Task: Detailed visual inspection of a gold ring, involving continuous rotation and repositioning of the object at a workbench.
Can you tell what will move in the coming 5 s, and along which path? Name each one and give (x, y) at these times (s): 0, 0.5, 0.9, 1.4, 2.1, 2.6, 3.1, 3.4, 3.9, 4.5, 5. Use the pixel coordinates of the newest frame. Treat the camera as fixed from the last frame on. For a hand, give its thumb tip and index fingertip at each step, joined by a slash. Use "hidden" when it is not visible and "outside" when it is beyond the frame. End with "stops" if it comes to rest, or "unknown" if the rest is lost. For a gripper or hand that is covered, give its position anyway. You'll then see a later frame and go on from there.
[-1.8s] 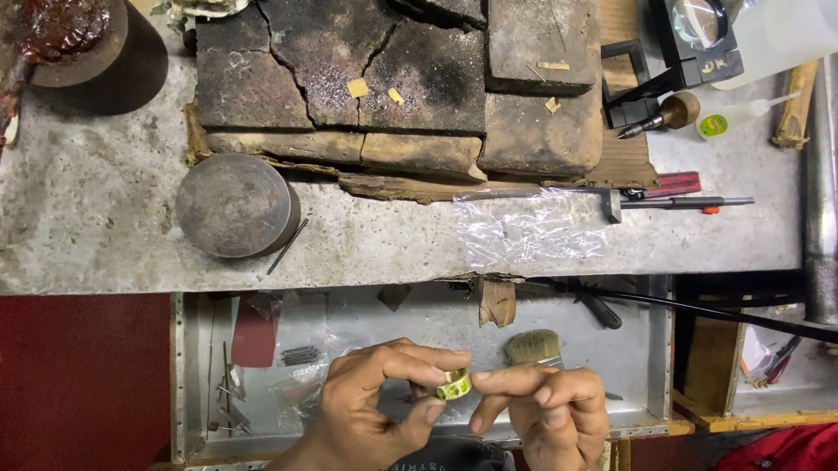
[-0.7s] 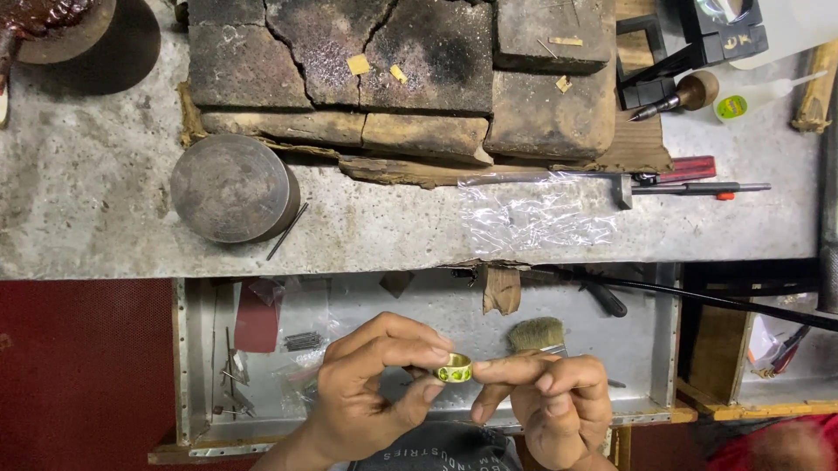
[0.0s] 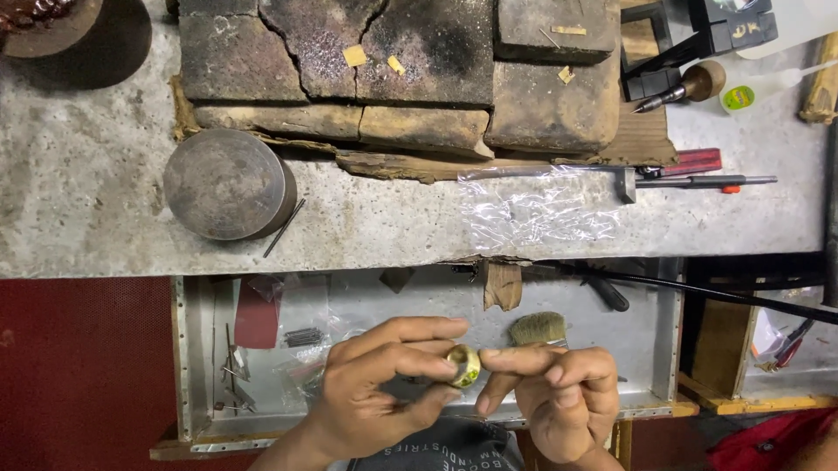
left hand: (456, 389)/(453, 366) (470, 401)/(445, 346) (468, 398)/(445, 354) (472, 392)/(448, 360) (468, 395)/(448, 359) (463, 396)/(435, 366) (460, 392)/(433, 362) (457, 390)/(434, 358) (464, 386)/(448, 361) (472, 396)/(468, 378) (473, 399)/(469, 377)

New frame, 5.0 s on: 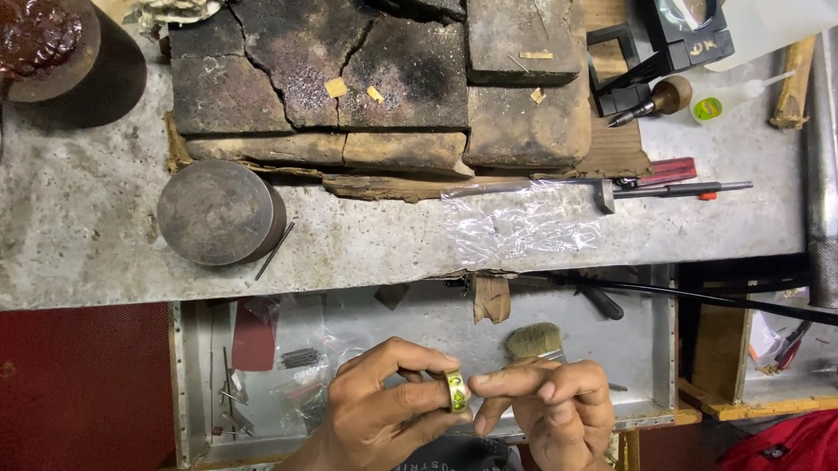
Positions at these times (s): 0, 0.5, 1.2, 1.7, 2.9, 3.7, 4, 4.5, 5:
left hand: (463, 413)/(459, 392) (460, 408)/(457, 393) (464, 408)/(431, 387) (461, 404)/(440, 369) (459, 396)/(430, 367) (462, 401)/(438, 374) (465, 406)/(438, 374) (462, 404)/(439, 376) (462, 402)/(442, 381)

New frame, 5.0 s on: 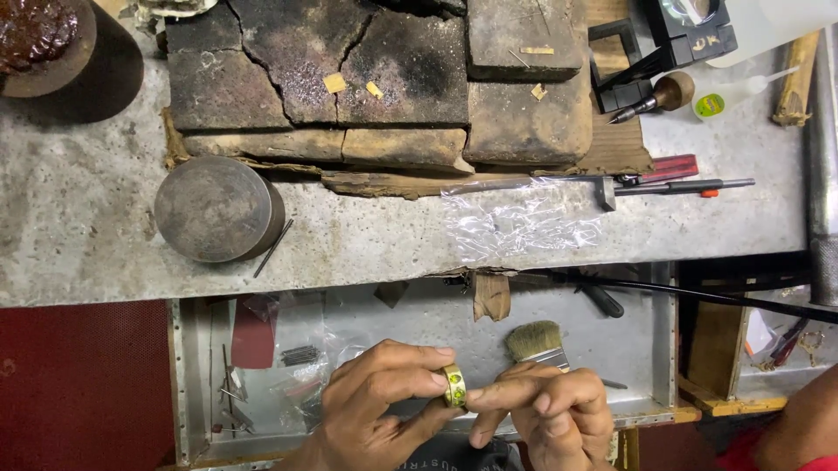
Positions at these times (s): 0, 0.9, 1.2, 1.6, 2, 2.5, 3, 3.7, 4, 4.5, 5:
gold ring with green pattern: (453, 386) (451, 384) (451, 386) (452, 384) (447, 379) (447, 369) (451, 369) (448, 365) (450, 369) (452, 385) (451, 389)
left hand: (461, 400)/(441, 378) (460, 395)/(437, 377) (465, 403)/(438, 374) (463, 401)/(438, 375) (449, 406)/(442, 377) (434, 386)/(436, 363) (442, 386)/(437, 360) (439, 373)/(427, 355) (439, 380)/(428, 359) (442, 391)/(431, 386) (444, 392)/(429, 388)
right hand: (556, 406)/(543, 408) (553, 402)/(542, 405) (555, 406)/(542, 404) (557, 407)/(543, 405) (560, 399)/(549, 399) (559, 394)/(546, 390) (561, 390)/(547, 387) (556, 388)/(544, 386) (557, 391)/(544, 389) (561, 401)/(549, 402) (560, 400)/(547, 400)

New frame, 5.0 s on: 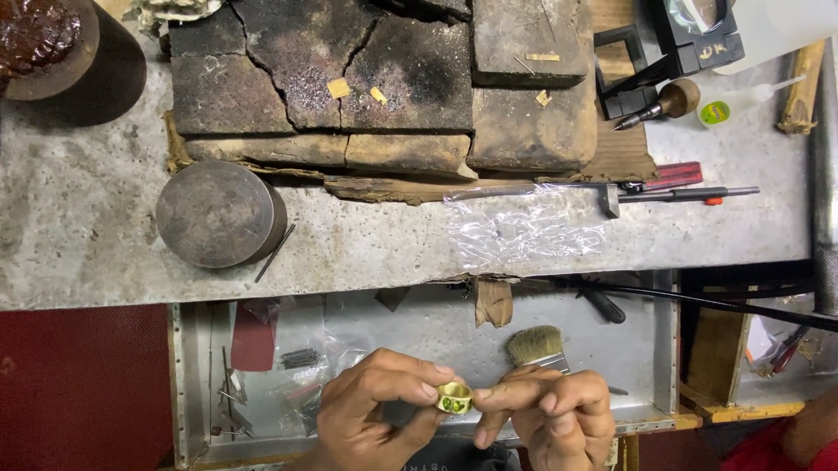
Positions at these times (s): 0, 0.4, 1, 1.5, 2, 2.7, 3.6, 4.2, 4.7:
left hand: (446, 401)/(431, 397) (445, 402)/(440, 381) (454, 411)/(442, 384) (458, 409)/(445, 384) (457, 405)/(443, 383) stops

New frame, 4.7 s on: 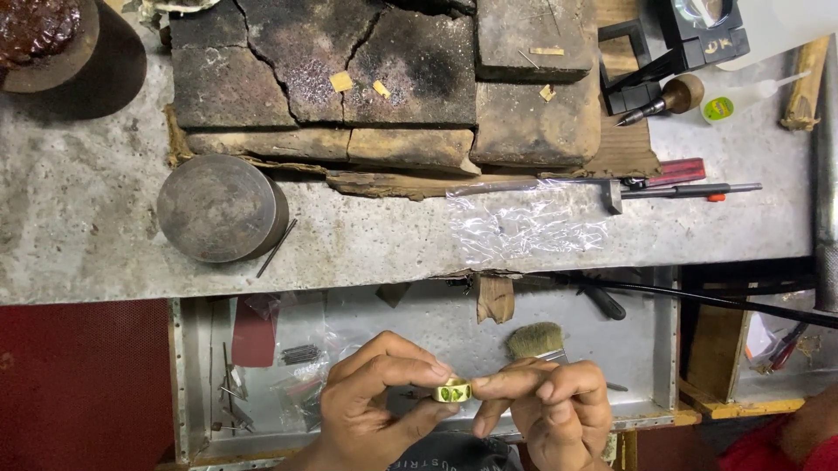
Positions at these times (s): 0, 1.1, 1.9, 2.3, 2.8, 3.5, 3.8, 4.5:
left hand: (454, 403)/(443, 374) (454, 405)/(442, 374) (455, 405)/(444, 380) (456, 404)/(446, 377) (476, 431)/(463, 389) (469, 421)/(431, 386) (472, 424)/(431, 386) (465, 414)/(431, 384)

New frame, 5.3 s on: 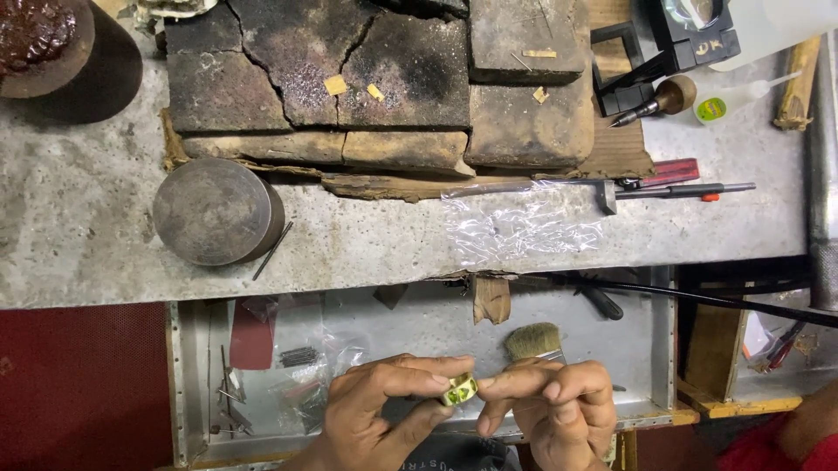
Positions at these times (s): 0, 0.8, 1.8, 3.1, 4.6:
gold ring with green pattern: (460, 390) (457, 389) (458, 389) (454, 315) (464, 309)
left hand: (451, 405)/(442, 386) (437, 393)/(442, 376) (436, 394)/(446, 380) (462, 336)/(453, 291) (471, 332)/(465, 282)
right hand: (567, 403)/(552, 398) (565, 405)/(551, 402) (565, 402)/(551, 399) (525, 264)/(527, 260) (522, 273)/(525, 268)

